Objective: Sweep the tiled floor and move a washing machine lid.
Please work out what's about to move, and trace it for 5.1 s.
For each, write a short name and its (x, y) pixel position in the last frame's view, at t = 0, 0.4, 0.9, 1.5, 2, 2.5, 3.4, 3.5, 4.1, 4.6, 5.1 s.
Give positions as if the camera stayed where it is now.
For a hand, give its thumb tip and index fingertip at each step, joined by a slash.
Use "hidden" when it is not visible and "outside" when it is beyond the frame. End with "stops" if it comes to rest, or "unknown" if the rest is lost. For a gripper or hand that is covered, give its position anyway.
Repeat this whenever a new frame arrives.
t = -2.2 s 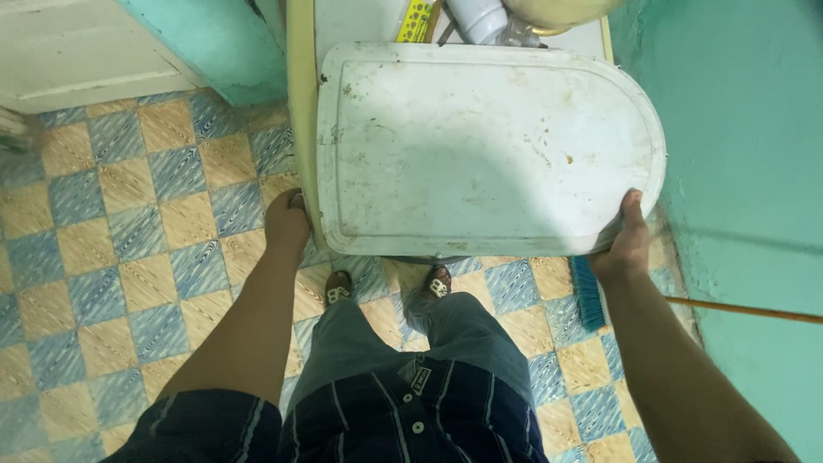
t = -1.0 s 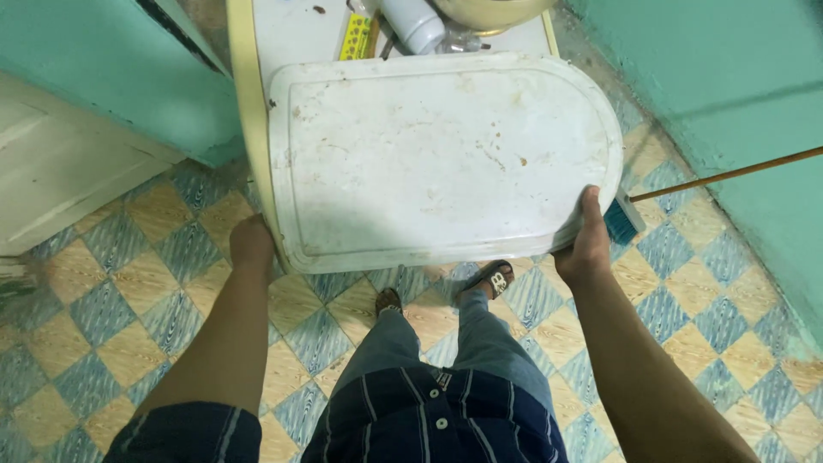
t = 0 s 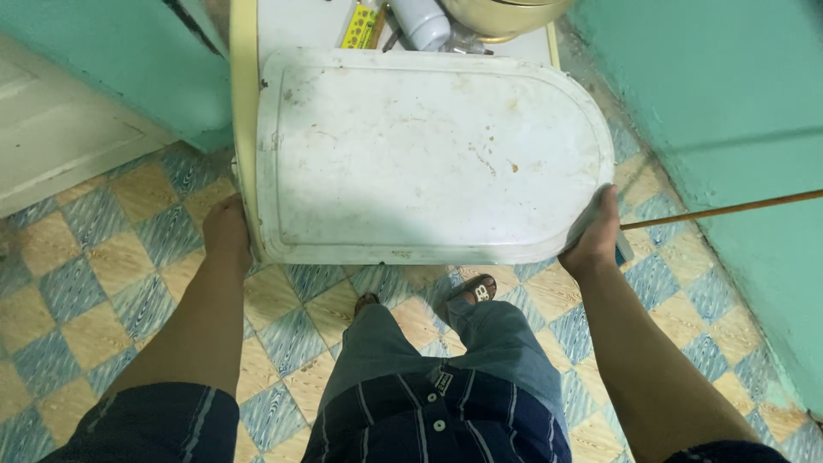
white washing machine with lid: (414, 131) (407, 139) (441, 150) (548, 148) (567, 155) (480, 234) (333, 303) (337, 305) (350, 326) (437, 362) (511, 400)
left hand: (238, 200)/(247, 192) (238, 196)/(243, 199) (270, 214)/(269, 220) (364, 278)/(364, 278) (394, 282)/(385, 263) (295, 292)/(295, 278) (198, 265)/(206, 260) (191, 251)/(203, 255) (207, 269)/(223, 270) (263, 328)/(268, 324) (318, 403)/(318, 391)
right hand: (617, 186)/(577, 179) (610, 189)/(575, 176) (636, 175)/(611, 174) (704, 149)/(667, 153) (691, 157)/(660, 156) (638, 245)/(615, 237) (531, 363)/(525, 344) (530, 360)/(525, 343) (547, 355)/(533, 335) (628, 337)/(597, 322) (683, 334)/(638, 313)

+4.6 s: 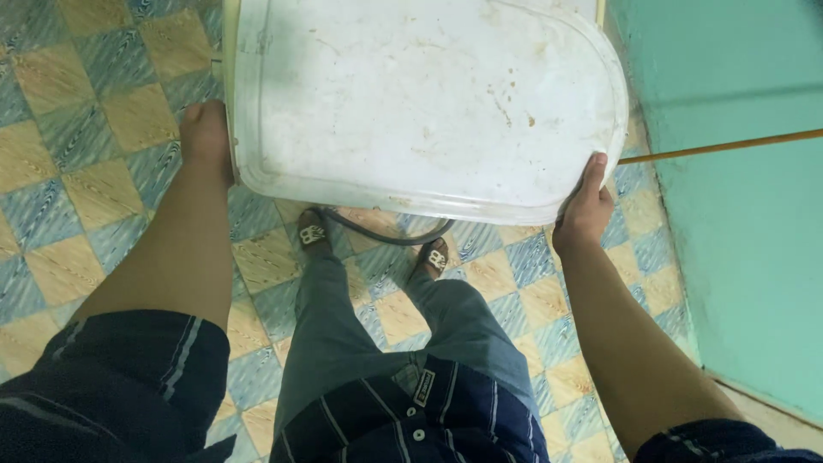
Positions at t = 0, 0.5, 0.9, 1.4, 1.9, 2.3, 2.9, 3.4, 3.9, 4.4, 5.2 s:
white washing machine with lid: (418, 90) (457, 112) (454, 128) (444, 138) (448, 142) (411, 175) (301, 223) (302, 233) (296, 192) stops
broom with wooden handle and blue bristles: (714, 148) (714, 148) (714, 148) (714, 148) (714, 148) (714, 148) (714, 148) (714, 148) (714, 148) (714, 148) outside
left hand: (219, 105)/(224, 107) (271, 186)/(272, 184) (282, 241)/(282, 236) (288, 265)/(307, 263) (287, 265)/(284, 244) (223, 267)/(220, 243) (47, 224)/(79, 207) (96, 361)/(95, 316) (557, 389)/(561, 353) (772, 319)/(772, 297) outside
right hand: (606, 157)/(573, 165) (654, 169)/(613, 163) (652, 162)/(612, 166) (643, 170)/(610, 169) (643, 168)/(618, 170) (598, 240)/(577, 235) (463, 374)/(449, 349) (440, 380)/(435, 357) (647, 416)/(641, 379) outside/(817, 349) outside

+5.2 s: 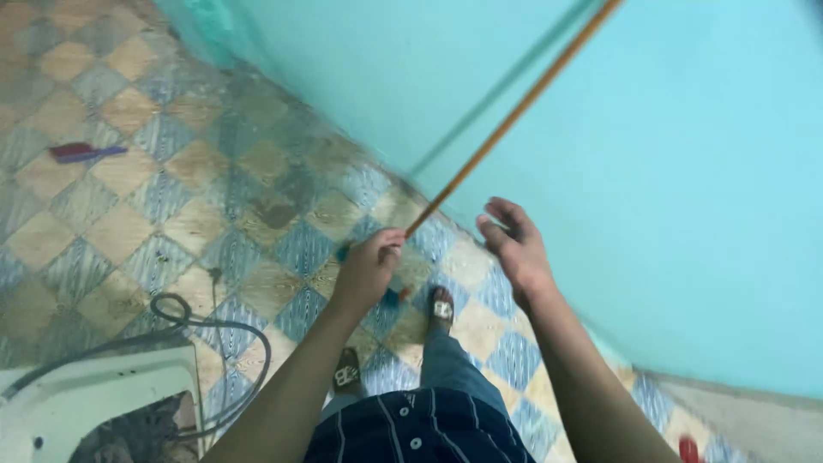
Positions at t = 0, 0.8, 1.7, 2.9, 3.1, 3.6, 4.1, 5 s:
broom with wooden handle and blue bristles: (495, 138) (455, 2) outside outside outside outside outside outside
left hand: (397, 247)/(402, 233) (421, 137)/(398, 107) (92, 40)/(88, 43) outside outside outside outside outside
right hand: (482, 219)/(487, 201) outside/(444, 34) outside outside outside outside outside outside

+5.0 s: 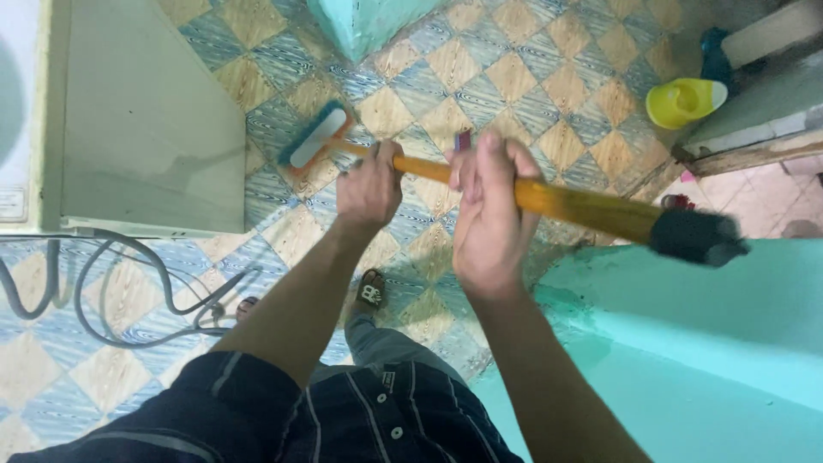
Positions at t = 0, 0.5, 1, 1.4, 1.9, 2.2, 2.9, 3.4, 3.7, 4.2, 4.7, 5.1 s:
broom with wooden handle and blue bristles: (437, 171) (344, 184) (355, 142) (354, 141) (382, 140) (315, 150) (399, 238) (483, 224) (513, 226) (485, 246) (438, 246) (432, 260)
left hand: (400, 167)/(393, 158) (325, 168)/(325, 156) (365, 139)/(353, 123) (352, 144)/(341, 130) (356, 169)/(351, 156) (314, 150)/(313, 136) (383, 226)/(365, 227) (429, 240)/(425, 236) (460, 229)/(448, 229) (437, 246)/(435, 240) (412, 256)/(423, 249) (426, 245)/(417, 248)
right hand: (494, 145)/(482, 177) (341, 206)/(367, 237) (354, 139)/(387, 184) (359, 131)/(387, 168) (381, 55)/(432, 114) (301, 126)/(345, 185) (459, 218)/(452, 299) (688, 162)/(635, 241) (707, 173)/(694, 236) (614, 186)/(588, 238) (507, 250)/(529, 283) (519, 209)/(485, 273)

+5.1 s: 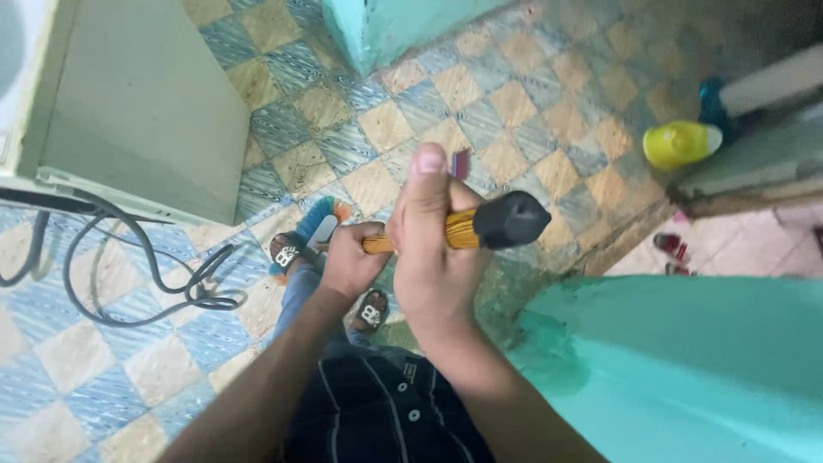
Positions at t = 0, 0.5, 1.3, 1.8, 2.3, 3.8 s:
broom with wooden handle and blue bristles: (386, 242) (403, 235) (308, 209) (287, 274) (289, 296) (491, 165)
left hand: (393, 240)/(385, 243) (406, 248)/(392, 247) (340, 203)/(335, 199) (320, 249)/(299, 251) (318, 271)/(304, 276) (437, 191)/(425, 206)
right hand: (434, 160)/(410, 232) (470, 172)/(453, 238) (285, 203)/(319, 257) (178, 304)/(240, 388) (197, 326)/(227, 397) (659, 10)/(690, 69)

